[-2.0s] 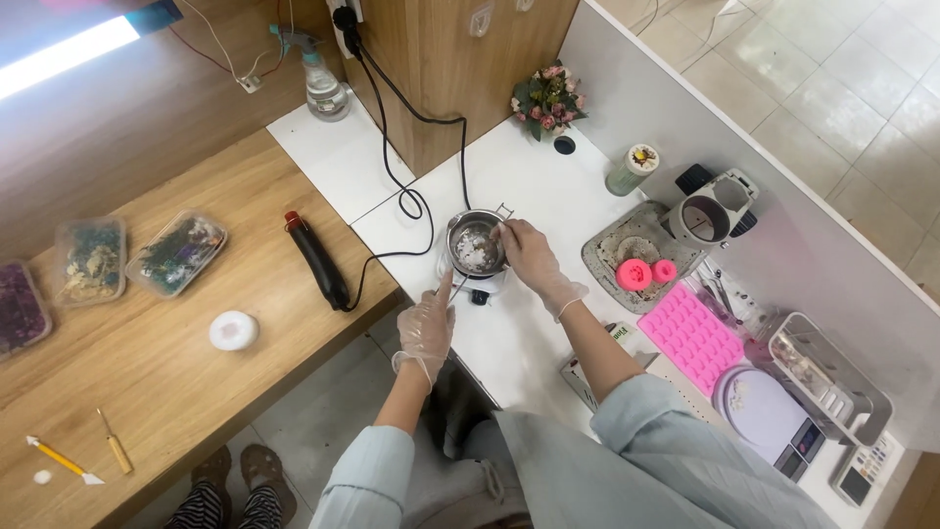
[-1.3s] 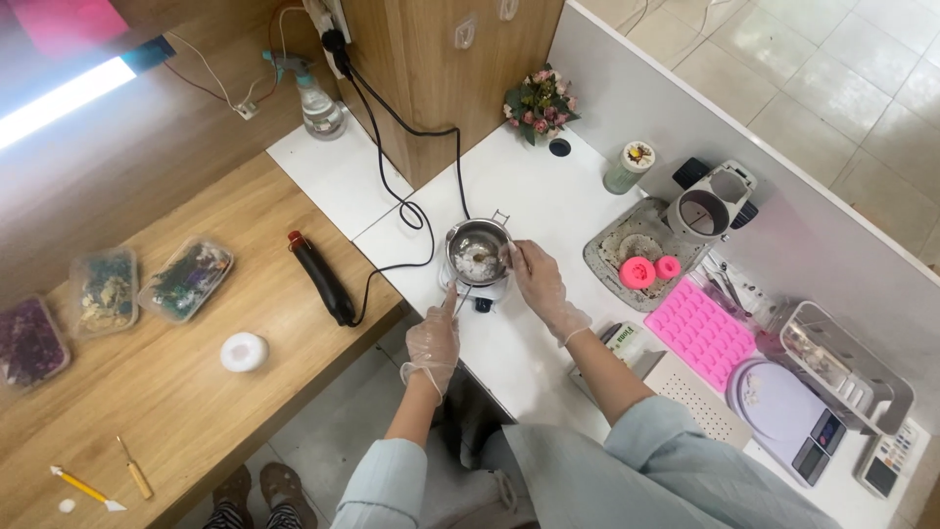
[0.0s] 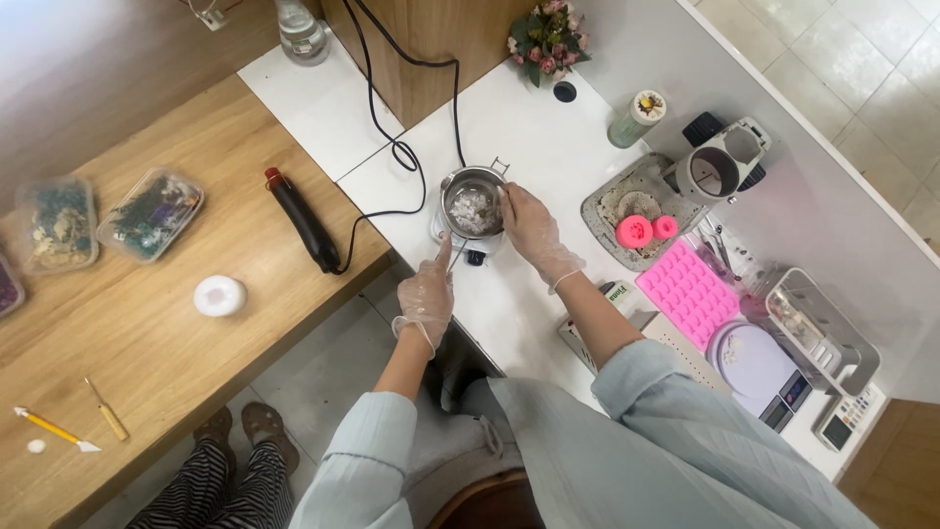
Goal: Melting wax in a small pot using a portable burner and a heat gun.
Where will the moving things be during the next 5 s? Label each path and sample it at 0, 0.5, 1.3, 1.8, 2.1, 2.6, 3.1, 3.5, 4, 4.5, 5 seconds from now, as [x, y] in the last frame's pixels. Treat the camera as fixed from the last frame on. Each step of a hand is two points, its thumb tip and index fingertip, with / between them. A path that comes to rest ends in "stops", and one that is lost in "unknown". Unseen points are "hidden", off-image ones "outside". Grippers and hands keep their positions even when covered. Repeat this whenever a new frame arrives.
small metal stirring spoon: [495, 200] [504, 206] [505, 206] [502, 202] [499, 203] [486, 196] [494, 199] [485, 200] [484, 200] [505, 201] [515, 192]
left hand: [450, 277]/[443, 233] [451, 280]/[445, 235] [451, 281]/[445, 237] [451, 282]/[446, 237] [453, 283]/[447, 238] [453, 284]/[448, 237] [453, 283]/[449, 237] [453, 282]/[448, 237] [455, 284]/[450, 238] [458, 266]/[468, 239] [460, 292]/[461, 271]
right hand: [501, 192]/[502, 198] [507, 183]/[508, 190] [516, 183]/[518, 191] [509, 176]/[512, 186] [508, 183]/[512, 191] [495, 184]/[496, 193] [503, 185]/[504, 192] [497, 181]/[495, 190] [496, 181]/[495, 190] [518, 179]/[514, 192] [532, 176]/[526, 190]

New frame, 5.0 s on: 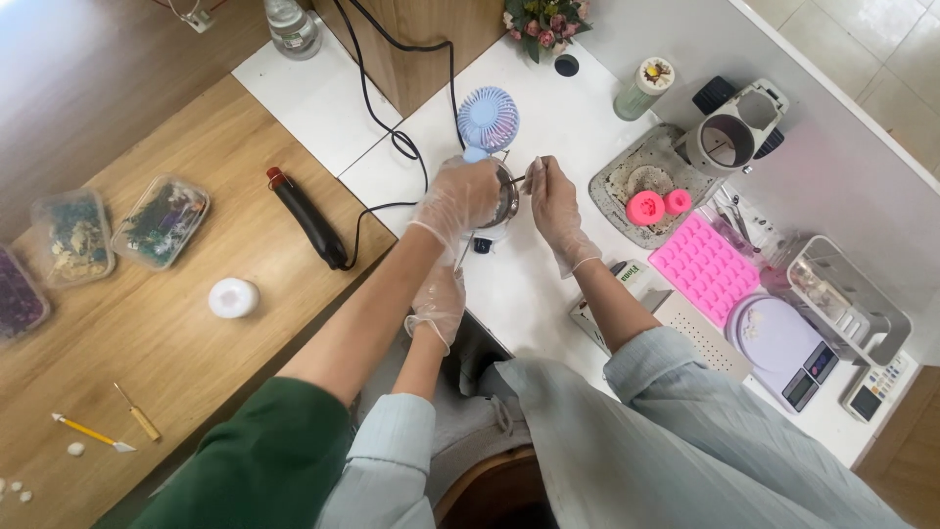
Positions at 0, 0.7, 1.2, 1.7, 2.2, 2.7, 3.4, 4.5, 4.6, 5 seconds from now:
small metal stirring spoon: [519, 179] [515, 187] [512, 191] [504, 190] [499, 199] [492, 195] [493, 198] [503, 176] [495, 187] [501, 186]
left hand: [468, 285]/[468, 263] [461, 273]/[452, 227] [463, 274]/[454, 229] [463, 275]/[453, 230] [463, 274]/[452, 230] [463, 275]/[452, 230] [463, 276]/[452, 230] [464, 275]/[454, 229] [465, 275]/[454, 230] [463, 270]/[453, 239]
right hand: [535, 162]/[529, 176] [528, 170]/[526, 182] [523, 165]/[523, 177] [516, 171]/[516, 180] [512, 176]/[510, 185] [511, 171]/[508, 185] [502, 176]/[503, 186] [510, 157]/[508, 175] [507, 165]/[505, 183] [521, 167]/[523, 169]

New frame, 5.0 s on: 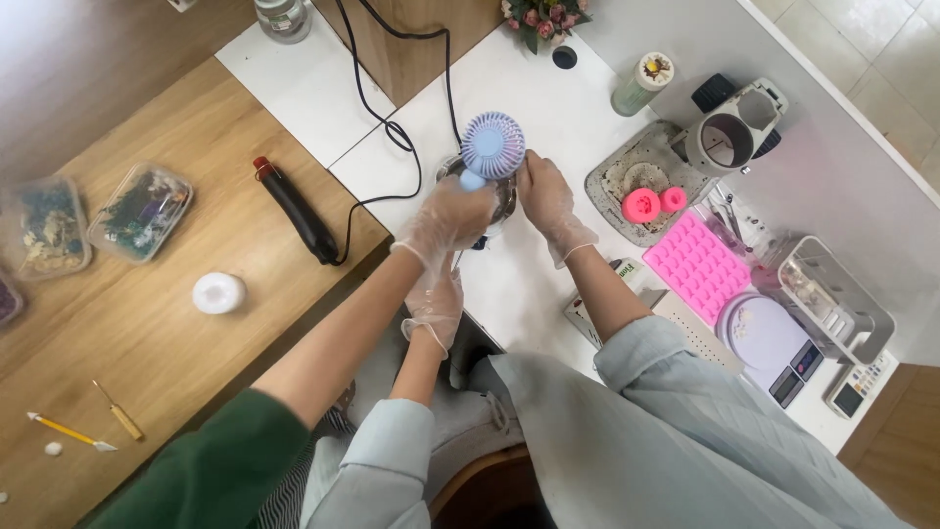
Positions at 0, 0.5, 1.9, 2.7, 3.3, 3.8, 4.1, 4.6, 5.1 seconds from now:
small metal stirring spoon: [497, 186] [505, 185] [481, 183] [490, 186] [490, 191] [479, 191] [493, 191] stops
right hand: [518, 165]/[519, 168] [512, 169]/[509, 181] [487, 177]/[483, 182] [489, 181]/[496, 181] [491, 189]/[496, 186] [491, 187]/[491, 189] [499, 190]/[499, 193] [505, 182]/[509, 182] [501, 184]/[503, 186]

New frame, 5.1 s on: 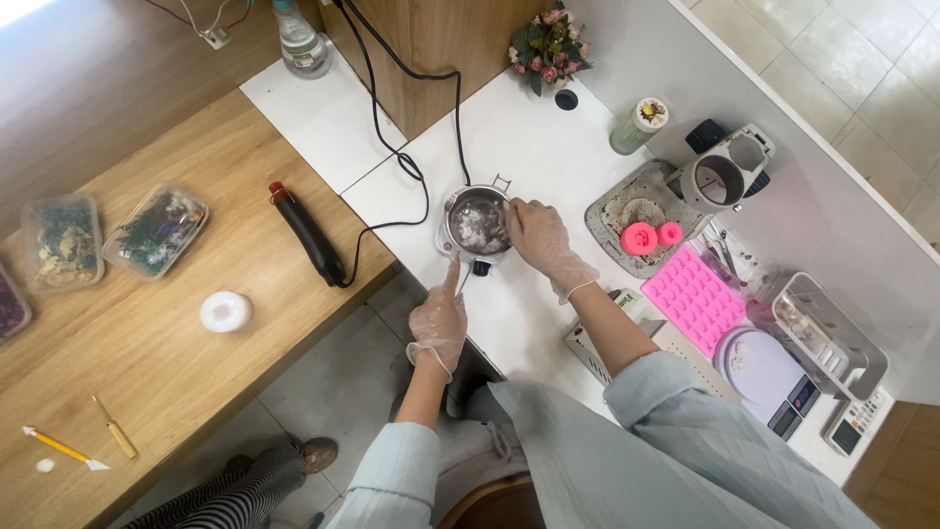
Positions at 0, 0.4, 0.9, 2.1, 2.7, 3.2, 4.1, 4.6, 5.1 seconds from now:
small metal stirring spoon: [501, 212] [500, 216] [495, 221] [500, 234] stops
left hand: [461, 301]/[453, 257] [460, 301]/[450, 256] [460, 300]/[451, 256] [458, 298]/[451, 255] [458, 300]/[450, 254] [462, 221]/[457, 218] [457, 298]/[447, 251] stops
right hand: [506, 208]/[507, 210] [503, 220]/[502, 220] [503, 228]/[505, 220] [530, 266]/[524, 268] [481, 268]/[464, 268] [481, 265]/[464, 264] [512, 314]/[502, 319] stops

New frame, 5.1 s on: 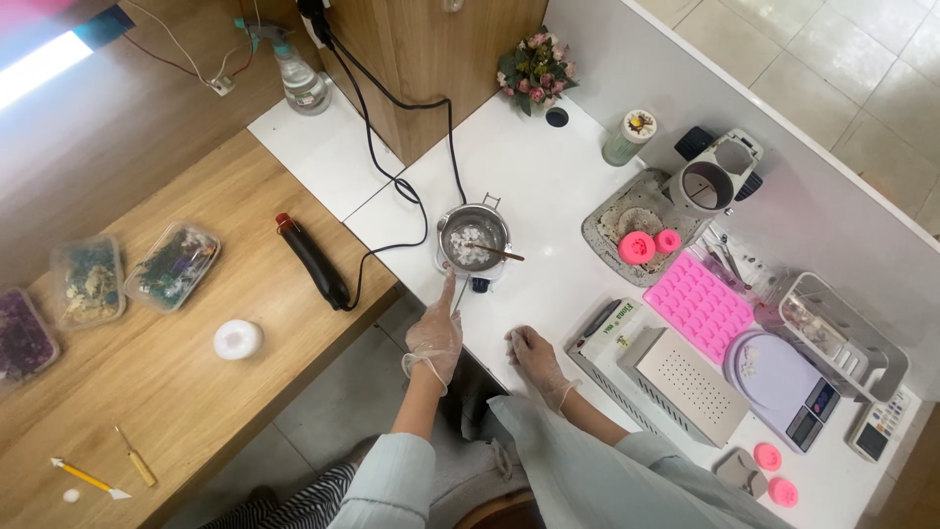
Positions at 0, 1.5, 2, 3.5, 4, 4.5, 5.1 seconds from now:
small metal stirring spoon: [496, 251] [497, 248] [492, 236] [479, 233] [486, 247] [479, 240] [491, 239]
right hand: [514, 333]/[505, 341] [525, 248]/[532, 260] [512, 231]/[512, 232] [496, 230]/[493, 230] [503, 233]/[502, 237] [494, 246]/[490, 234] [506, 238]/[508, 238]

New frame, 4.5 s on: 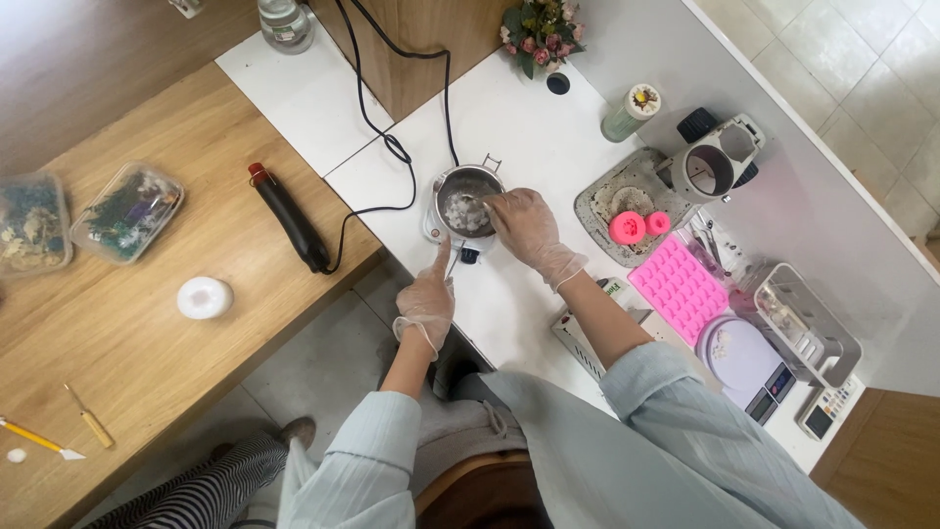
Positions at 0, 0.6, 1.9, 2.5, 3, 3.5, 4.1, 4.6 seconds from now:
small metal stirring spoon: [479, 201] [493, 202] [495, 192] [500, 192] [495, 201] [496, 196] [496, 195] [507, 196]
right hand: [491, 210]/[488, 196] [505, 202]/[506, 203] [506, 183]/[497, 196] [511, 182]/[502, 197] stops

